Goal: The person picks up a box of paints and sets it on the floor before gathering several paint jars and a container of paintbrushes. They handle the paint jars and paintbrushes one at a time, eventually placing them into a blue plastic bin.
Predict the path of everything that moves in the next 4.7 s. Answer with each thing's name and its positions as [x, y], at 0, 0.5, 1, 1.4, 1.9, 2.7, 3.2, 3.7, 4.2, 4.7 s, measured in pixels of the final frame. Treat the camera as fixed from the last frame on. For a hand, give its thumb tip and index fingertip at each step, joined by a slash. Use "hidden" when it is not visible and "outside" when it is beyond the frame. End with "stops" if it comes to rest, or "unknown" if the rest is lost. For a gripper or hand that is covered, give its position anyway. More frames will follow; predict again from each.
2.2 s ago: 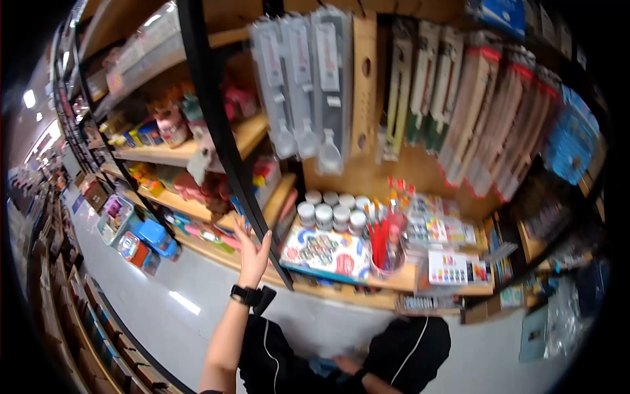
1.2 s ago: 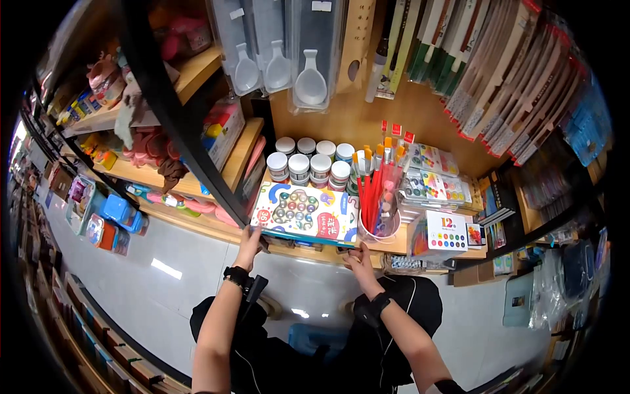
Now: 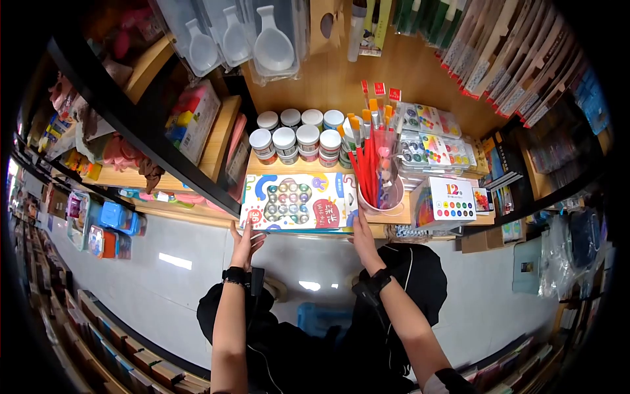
stack of colorful flat paint boxes: [299, 202] [297, 204] [295, 231] [285, 257] [304, 281] [306, 293] [308, 293] [313, 286] stops
left hand: [250, 222]/[243, 222] [249, 221]/[244, 218] [249, 253]/[246, 246] [245, 286]/[243, 277] [271, 300]/[268, 297] [278, 296]/[276, 290] [281, 295]/[270, 286] [280, 267]/[276, 278] [295, 277]/[296, 272] [266, 272]/[265, 265]
right hand: [354, 218]/[360, 206] [342, 217]/[356, 205] [332, 251]/[339, 242] [320, 282]/[322, 274] [330, 294]/[333, 285] [328, 303]/[333, 299] [329, 299]/[334, 297] [343, 293]/[335, 277] unknown

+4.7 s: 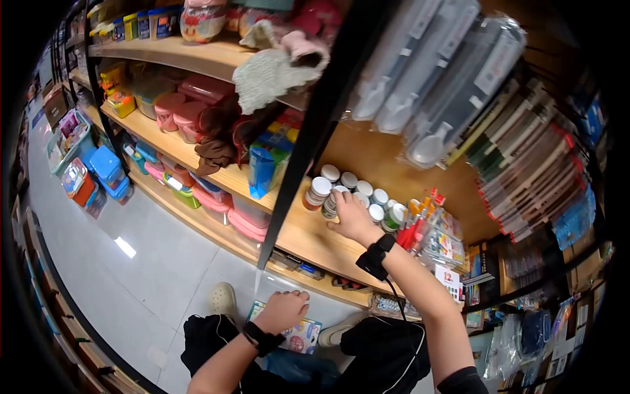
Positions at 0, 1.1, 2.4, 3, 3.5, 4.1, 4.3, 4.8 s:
stack of white-lidded paint jars with brownish labels: [333, 203] [341, 192] [281, 287] [260, 279] stops
stack of paint jars with orange labels: [317, 193] [317, 193] hidden hidden hidden hidden hidden [327, 204]
left hand: [304, 306]/[303, 299] [307, 313]/[307, 309] [287, 315]/[284, 310] [260, 303]/[255, 295] [284, 298]/[280, 290] [300, 300]/[297, 295] [300, 296]/[297, 292] [307, 306]/[305, 302]
right hand: [331, 225]/[337, 193] [336, 185]/[352, 169] [277, 294]/[280, 272] [255, 284]/[266, 268] [276, 285]/[279, 276] [314, 203]/[319, 191] [313, 195]/[316, 183] [326, 198]/[341, 188]

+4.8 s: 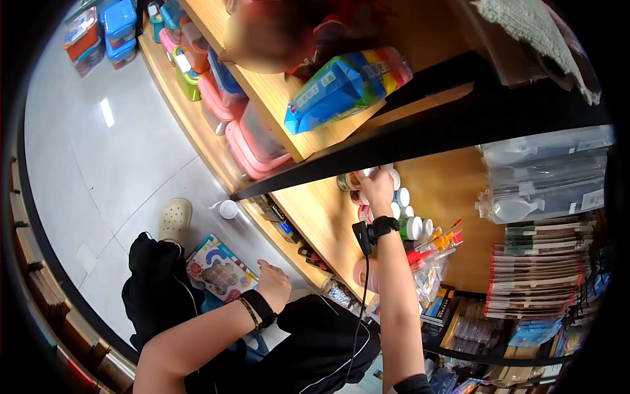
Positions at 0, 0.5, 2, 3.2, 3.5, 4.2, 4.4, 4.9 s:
stack of paint jars with orange labels: [356, 179] [355, 182] [290, 265] [241, 227] [242, 222] stops
white-lidded paint jar with pale label: hidden hidden [366, 191] hidden hidden [384, 191] [381, 188] [403, 201]
left hand: [277, 285]/[275, 276] [269, 292]/[267, 274] [259, 300]/[259, 288] [250, 290]/[249, 274] [254, 294]/[250, 278] [267, 292]/[265, 281] stops
right hand: [356, 170]/[376, 168] [354, 178]/[369, 170] [281, 273]/[307, 246] [251, 221]/[244, 225] [253, 218]/[240, 220] [382, 199]/[402, 190] [370, 191]/[395, 183] [392, 203]/[415, 196]

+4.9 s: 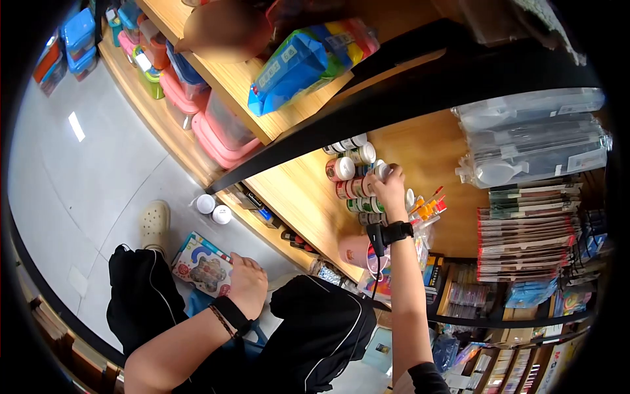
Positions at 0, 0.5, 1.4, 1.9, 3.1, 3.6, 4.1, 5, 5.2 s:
white-lidded paint jar with pale label: [381, 173] [374, 171] [309, 221] [268, 252] [196, 219] stops
stack of paint jars with black-and-white labels: hidden hidden hidden hidden hidden hidden [325, 120] [339, 114] [338, 115]
left hand: [256, 280]/[251, 270] [254, 278]/[251, 268] [248, 278]/[244, 271] [244, 270]/[238, 259] [221, 269]/[219, 250] [246, 259]/[239, 244] [254, 254]/[250, 243] [249, 259]/[246, 245] [249, 259]/[244, 245]
right hand: [370, 176]/[392, 167] [364, 175]/[385, 162] [343, 117]/[348, 106] [260, 263]/[278, 234] [188, 214]/[213, 219] [243, 253]/[241, 250] [353, 131]/[365, 125] [327, 117]/[340, 106] [331, 116]/[341, 106]

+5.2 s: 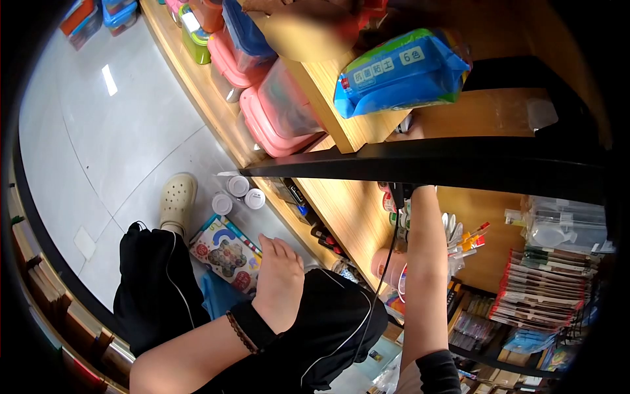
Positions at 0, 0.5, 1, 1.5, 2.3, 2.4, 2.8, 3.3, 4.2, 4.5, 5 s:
stack of paint jars with black-and-white labels: [405, 123] [396, 211] [366, 270] [364, 277] [344, 292] [341, 294] [341, 292] [344, 289] [246, 224] [244, 220] [243, 215]
left hand: [289, 271]/[285, 254] [295, 275]/[292, 259] [331, 296]/[350, 238] [337, 290]/[366, 252] [327, 309]/[343, 279] [326, 311]/[343, 280] [339, 307]/[356, 274] [329, 298]/[354, 267] [291, 287]/[301, 265] [287, 281]/[293, 261] [300, 287]/[302, 276]
right hand: [400, 124]/[410, 115] [390, 221]/[419, 200] [352, 287]/[386, 254] [348, 296]/[382, 261] [337, 303]/[360, 280] [336, 303]/[358, 282] [345, 292]/[347, 280] [347, 287]/[347, 276] [245, 218]/[265, 222] [242, 215]/[267, 221] [244, 209]/[259, 210]

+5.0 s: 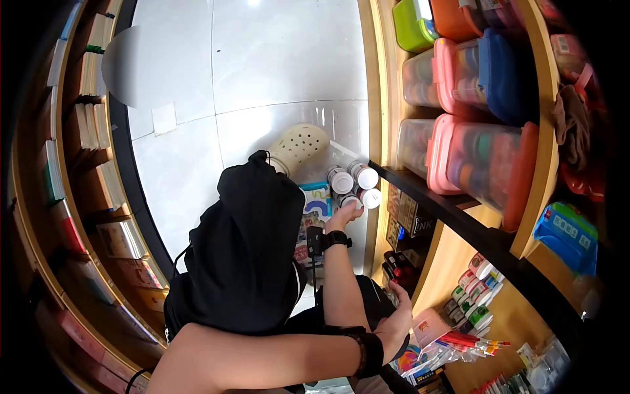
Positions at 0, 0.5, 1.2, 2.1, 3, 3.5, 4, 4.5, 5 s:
white-lidded paint jar with pale label: [341, 180] [341, 180] [338, 179] [350, 210] [354, 208] [348, 201] [348, 201] hidden hidden
left hand: [388, 313]/[390, 303] [386, 312]/[390, 301] [385, 307]/[395, 285] [379, 311]/[394, 294] [381, 304]/[400, 284] [376, 305]/[393, 290] unknown
right hand: [356, 199]/[362, 207] [351, 204]/[355, 210] [331, 188]/[351, 173] [340, 213]/[366, 205] [342, 208]/[365, 199] [372, 209]/[396, 200] [367, 208]/[389, 199] [325, 188]/[331, 169] [331, 178]/[334, 161]

